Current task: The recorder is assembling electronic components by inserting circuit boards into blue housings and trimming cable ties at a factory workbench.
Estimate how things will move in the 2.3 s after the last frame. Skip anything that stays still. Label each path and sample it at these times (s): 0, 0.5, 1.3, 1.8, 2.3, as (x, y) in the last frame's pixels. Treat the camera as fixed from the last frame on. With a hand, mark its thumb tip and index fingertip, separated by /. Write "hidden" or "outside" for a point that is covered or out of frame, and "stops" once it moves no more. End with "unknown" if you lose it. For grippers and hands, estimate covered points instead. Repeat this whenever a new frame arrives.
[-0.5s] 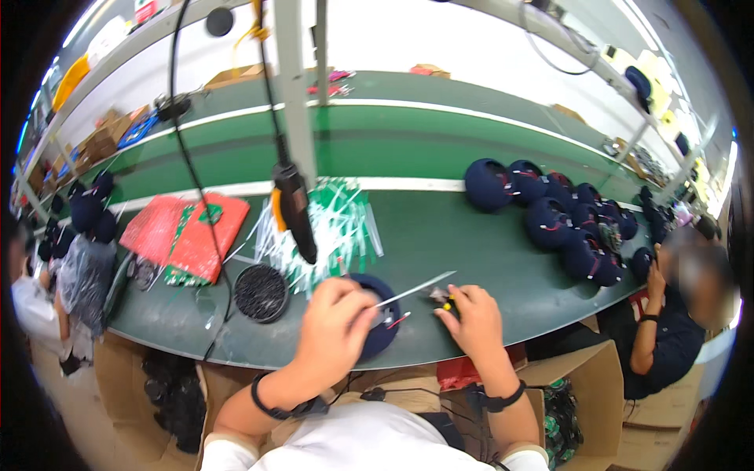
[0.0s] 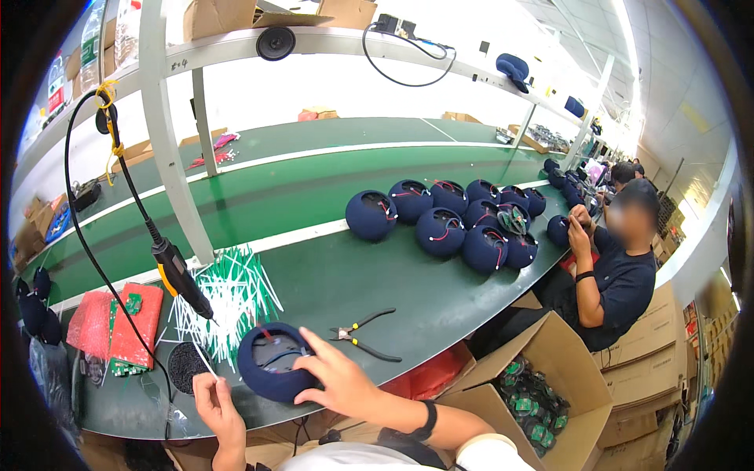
navy blue round housing: (278, 361) (421, 223) (399, 255) stops
white cable tie offcut: (206, 363) (255, 366) (286, 369) (340, 348) hidden
left hand: (220, 381)/(223, 385) (246, 392)/(247, 390) (273, 396)/(271, 392) (260, 404)/(259, 396) (242, 402)/(237, 394)
right hand: (298, 395)/(297, 361) (421, 249)/(443, 225) (385, 298)/(395, 266) (347, 330)/(343, 333) (264, 325)/(256, 292)

